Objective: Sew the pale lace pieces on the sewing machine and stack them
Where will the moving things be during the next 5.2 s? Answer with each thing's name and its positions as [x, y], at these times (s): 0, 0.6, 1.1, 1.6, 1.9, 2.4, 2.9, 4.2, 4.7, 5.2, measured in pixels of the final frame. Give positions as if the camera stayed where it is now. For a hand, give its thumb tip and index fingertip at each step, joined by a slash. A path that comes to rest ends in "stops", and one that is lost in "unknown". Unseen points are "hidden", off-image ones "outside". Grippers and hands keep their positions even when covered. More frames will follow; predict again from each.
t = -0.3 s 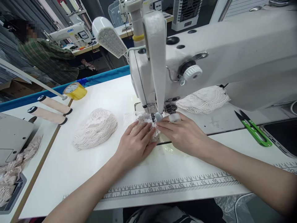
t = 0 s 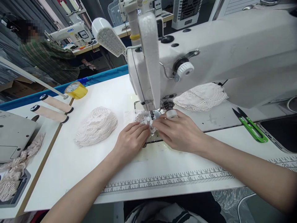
pale lace piece: [148, 123] [152, 121] [150, 123] [149, 122] [148, 122] [148, 121] [146, 117] [95, 188] [91, 122] [89, 127]
left hand: [147, 133]/[152, 131] [152, 122]/[152, 119] [151, 134]/[157, 125] [151, 132]/[155, 124] [150, 130]/[154, 122] [151, 134]/[155, 128] [150, 128]/[153, 122] [102, 165]/[105, 165] [82, 111]/[85, 114] [92, 123]/[96, 116]
right hand: [162, 127]/[155, 126] [157, 117]/[157, 117] [162, 127]/[158, 130] [163, 126]/[157, 129] [160, 126]/[156, 127] [160, 125]/[157, 126] [159, 123]/[156, 121] [116, 155]/[125, 157] [99, 107]/[104, 111] [135, 136]/[132, 138]

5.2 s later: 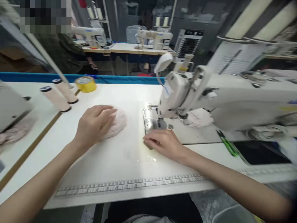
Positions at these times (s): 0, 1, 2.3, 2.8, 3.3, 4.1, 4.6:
pale lace piece: hidden [179, 127] [158, 154] [160, 154] [163, 154] stops
left hand: [114, 116]/[118, 111] [167, 144]/[172, 131] [159, 136]/[155, 139] [157, 138]/[157, 141] [162, 142]/[162, 142] [159, 143]/[166, 144] [160, 139]/[163, 133]
right hand: [149, 137]/[145, 139] [183, 134]/[184, 137] [164, 140]/[166, 139] [168, 140]/[165, 137] [170, 140]/[165, 139] [175, 150]/[168, 157] [164, 131]/[162, 135]

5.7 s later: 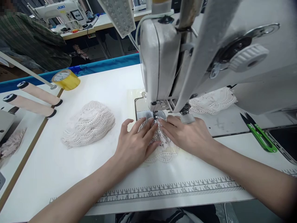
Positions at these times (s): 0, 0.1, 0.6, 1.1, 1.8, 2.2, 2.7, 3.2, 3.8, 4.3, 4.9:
pale lace piece: [160, 142] [161, 142] [161, 141] [157, 134] [162, 125] [161, 123] [158, 129] [158, 124] [156, 121] [157, 121] [158, 123]
left hand: [158, 138]/[159, 124] [159, 138]/[159, 124] [159, 137]/[159, 124] [158, 149]/[156, 138] [156, 138]/[156, 130] [159, 126]/[145, 137] [155, 142]/[162, 136] [154, 138]/[161, 130] [152, 131]/[158, 126] [152, 132]/[159, 125] [155, 135]/[160, 131]
right hand: [168, 124]/[163, 121] [167, 124]/[163, 121] [167, 125]/[163, 120] [168, 133]/[164, 131] [171, 132]/[167, 133] [171, 122]/[165, 124] [173, 133]/[169, 141] [170, 129]/[167, 136] [169, 123]/[163, 126] [169, 123]/[162, 126] [166, 127]/[163, 129]

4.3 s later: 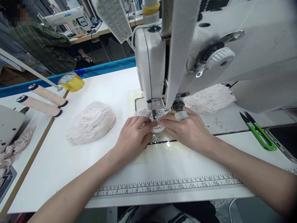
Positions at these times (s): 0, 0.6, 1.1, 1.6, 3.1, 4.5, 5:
pale lace piece: [155, 120] [156, 122] [154, 122] [151, 116] [146, 109] [160, 132] [160, 132]
left hand: [150, 130]/[157, 124] [153, 133]/[158, 130] [152, 135]/[159, 128] [153, 133]/[158, 125] [151, 127]/[156, 120] [154, 134]/[158, 124] [157, 136]/[159, 124]
right hand: [167, 122]/[161, 124] [164, 125]/[161, 128] [164, 126]/[161, 128] [164, 124]/[159, 124] [162, 122]/[158, 114] [163, 123]/[162, 119] [164, 123]/[163, 120]

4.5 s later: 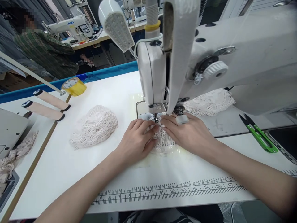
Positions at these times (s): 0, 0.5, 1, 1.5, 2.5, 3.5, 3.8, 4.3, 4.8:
pale lace piece: [161, 135] [162, 135] [162, 132] [158, 127] [159, 128] [156, 124] [154, 121] [153, 119] [152, 116]
left hand: [156, 137]/[160, 127] [159, 139]/[160, 127] [159, 136]/[160, 124] [157, 143]/[159, 137] [154, 139]/[158, 131] [154, 136]/[159, 130] [154, 134]/[158, 129] [155, 136]/[158, 129] [154, 133]/[157, 126]
right hand: [165, 126]/[163, 122] [165, 125]/[164, 122] [165, 125]/[165, 122] [164, 136]/[164, 133] [169, 132]/[163, 136] [166, 130]/[159, 130] [167, 129]/[160, 129] [167, 131]/[160, 130] [168, 129]/[159, 127]

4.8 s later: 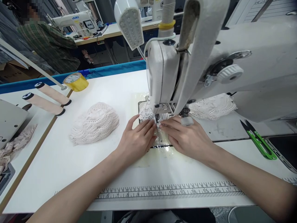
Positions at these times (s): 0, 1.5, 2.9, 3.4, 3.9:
pale lace piece: [155, 116] [148, 158] [157, 148] [154, 145] [152, 146]
left hand: [156, 134]/[159, 127] [153, 134]/[149, 136] [149, 137]/[155, 137] [156, 141]/[155, 139] [142, 142]/[149, 145]
right hand: [170, 130]/[161, 128] [160, 138]/[155, 127] [164, 142]/[164, 142] [163, 139]/[161, 131] [164, 138]/[162, 140]

